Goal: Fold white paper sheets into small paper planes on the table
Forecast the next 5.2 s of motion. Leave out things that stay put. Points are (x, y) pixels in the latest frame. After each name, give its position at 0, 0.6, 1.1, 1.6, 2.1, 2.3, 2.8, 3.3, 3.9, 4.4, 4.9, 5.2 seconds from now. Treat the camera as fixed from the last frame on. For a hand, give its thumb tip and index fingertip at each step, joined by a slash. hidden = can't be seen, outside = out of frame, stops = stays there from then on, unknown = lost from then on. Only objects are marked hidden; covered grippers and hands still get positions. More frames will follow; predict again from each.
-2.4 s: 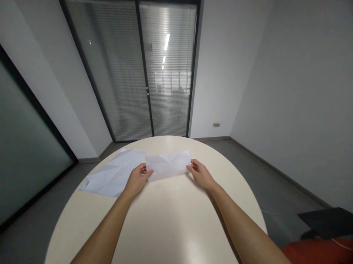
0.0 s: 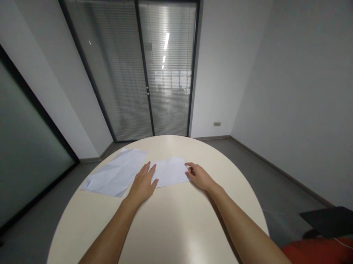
white paper sheet: (168, 172) (173, 181) (175, 181) (175, 181) (174, 181) (172, 181) (172, 179) (173, 179) (172, 175) (171, 173) stops
left hand: (156, 180)/(155, 166) (168, 186)/(169, 175) (168, 187)/(172, 176) (168, 188)/(170, 176) (167, 185)/(166, 175) (158, 178)/(157, 169) (165, 182)/(164, 173) (170, 187)/(171, 178) (169, 184)/(172, 179) (169, 186)/(172, 180) (167, 183)/(168, 177) (167, 185)/(167, 177)
right hand: (187, 173)/(184, 166) (174, 183)/(173, 171) (174, 181)/(172, 171) (183, 174)/(183, 164) (182, 176)/(183, 166) (182, 176)/(185, 166) (177, 182)/(177, 170) (176, 184)/(176, 171) (176, 196)/(172, 177) (179, 196)/(175, 181) (182, 191)/(177, 183) (179, 193)/(175, 182)

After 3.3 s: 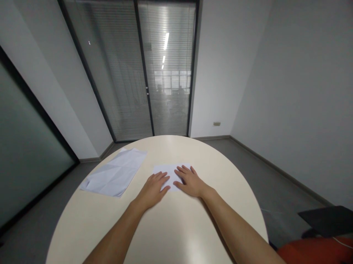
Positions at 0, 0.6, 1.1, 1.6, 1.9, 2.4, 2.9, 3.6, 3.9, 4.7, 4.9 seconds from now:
white paper sheet: (171, 178) (170, 175) (169, 173) (169, 173) (168, 173) (170, 178) (177, 186) (167, 173) (166, 172) stops
left hand: (168, 187)/(170, 177) (167, 184)/(171, 179) (168, 186)/(170, 180) (165, 183)/(166, 177) (165, 184)/(166, 177) (169, 191)/(172, 183) (171, 197)/(176, 189) (163, 182)/(163, 174) (165, 183)/(165, 174) (165, 181)/(165, 181) (164, 180)/(165, 177)
right hand: (174, 183)/(174, 170) (174, 195)/(170, 176) (177, 195)/(173, 180) (180, 190)/(175, 182) (177, 192)/(173, 181) (174, 181)/(171, 176) (178, 177)/(175, 168) (174, 188)/(171, 178) (173, 187)/(170, 180) (178, 174)/(174, 171) (179, 172)/(176, 167)

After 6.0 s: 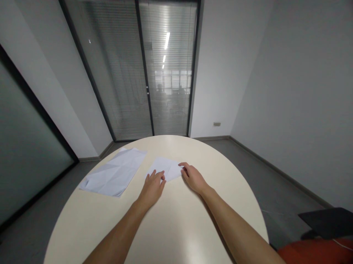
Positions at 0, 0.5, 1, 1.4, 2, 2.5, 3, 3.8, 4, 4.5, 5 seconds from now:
left hand: (163, 181)/(166, 176) (164, 181)/(169, 175) (165, 181)/(170, 176) (171, 185)/(175, 182) (170, 187)/(176, 178) (170, 189)/(176, 178) (171, 189)/(175, 178) (171, 191)/(176, 180) (172, 190)/(175, 179) (169, 187)/(170, 183) (169, 186)/(170, 187)
right hand: (183, 170)/(179, 166) (184, 172)/(178, 167) (172, 182)/(171, 171) (176, 180)/(177, 169) (177, 179)/(176, 169) (181, 176)/(181, 168) (181, 175)/(181, 168) (176, 183)/(176, 171) (178, 180)/(175, 170) (178, 180)/(173, 177) (175, 187)/(173, 187)

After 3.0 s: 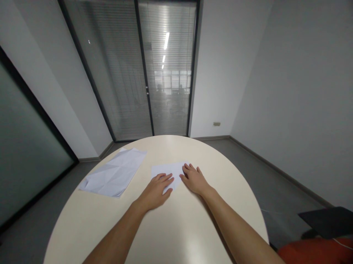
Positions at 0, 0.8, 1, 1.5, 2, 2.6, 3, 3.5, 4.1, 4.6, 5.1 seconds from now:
left hand: (170, 189)/(175, 179) (171, 191)/(176, 180) (171, 190)/(175, 179) (169, 187)/(170, 183) (169, 187)/(170, 187) (169, 185)/(172, 185) (167, 180)/(169, 177) (163, 178)/(164, 166) (163, 180)/(166, 173) (169, 185)/(169, 180) (171, 189)/(173, 183)
right hand: (181, 175)/(181, 168) (176, 183)/(176, 171) (178, 180)/(175, 170) (177, 180)/(173, 177) (174, 188)/(172, 187) (179, 182)/(176, 184) (181, 184)/(178, 185) (177, 186)/(174, 184) (176, 191)/(171, 184) (172, 191)/(170, 181) (175, 184)/(175, 171)

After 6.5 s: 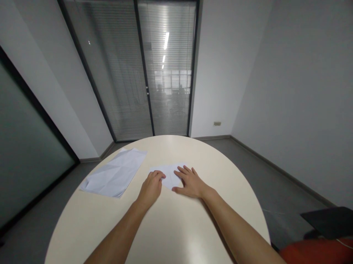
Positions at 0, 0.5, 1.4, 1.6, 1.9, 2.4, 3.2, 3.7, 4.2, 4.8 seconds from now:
white paper sheet: (169, 176) (169, 176) (168, 175) (170, 177) (172, 179) (172, 194) (169, 185) (170, 183) (170, 184) (175, 186)
left hand: (160, 180)/(166, 178) (167, 182)/(167, 176) (164, 181)/(166, 178) (164, 182)/(168, 178) (165, 181)/(172, 179) (169, 189)/(175, 186) (167, 182)/(173, 181) (169, 185)/(173, 178) (170, 187)/(176, 180) (173, 189)/(181, 186)

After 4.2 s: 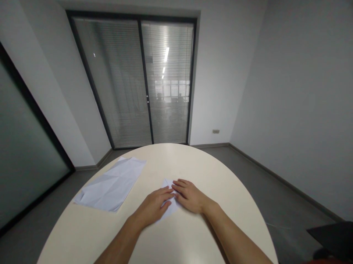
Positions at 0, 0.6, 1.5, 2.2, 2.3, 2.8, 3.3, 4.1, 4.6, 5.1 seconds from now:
white paper sheet: (170, 199) (175, 203) (170, 194) (171, 193) (171, 193) (170, 191) (169, 193) (169, 193) (172, 193) (174, 192)
left hand: (170, 203)/(176, 196) (173, 206)/(182, 203) (166, 198)/(172, 194) (168, 205)/(171, 194) (168, 205)/(171, 194) (168, 201)/(171, 194) (165, 195)/(168, 195) (160, 197)/(164, 188) (160, 197)/(169, 192) (172, 202)/(174, 195)
right hand: (176, 196)/(170, 187) (176, 191)/(168, 184) (173, 200)/(172, 184) (174, 205)/(173, 184) (174, 205)/(173, 184) (174, 201)/(173, 186) (175, 195)/(172, 189) (179, 186)/(175, 185) (184, 187)/(177, 182) (185, 185)/(180, 182)

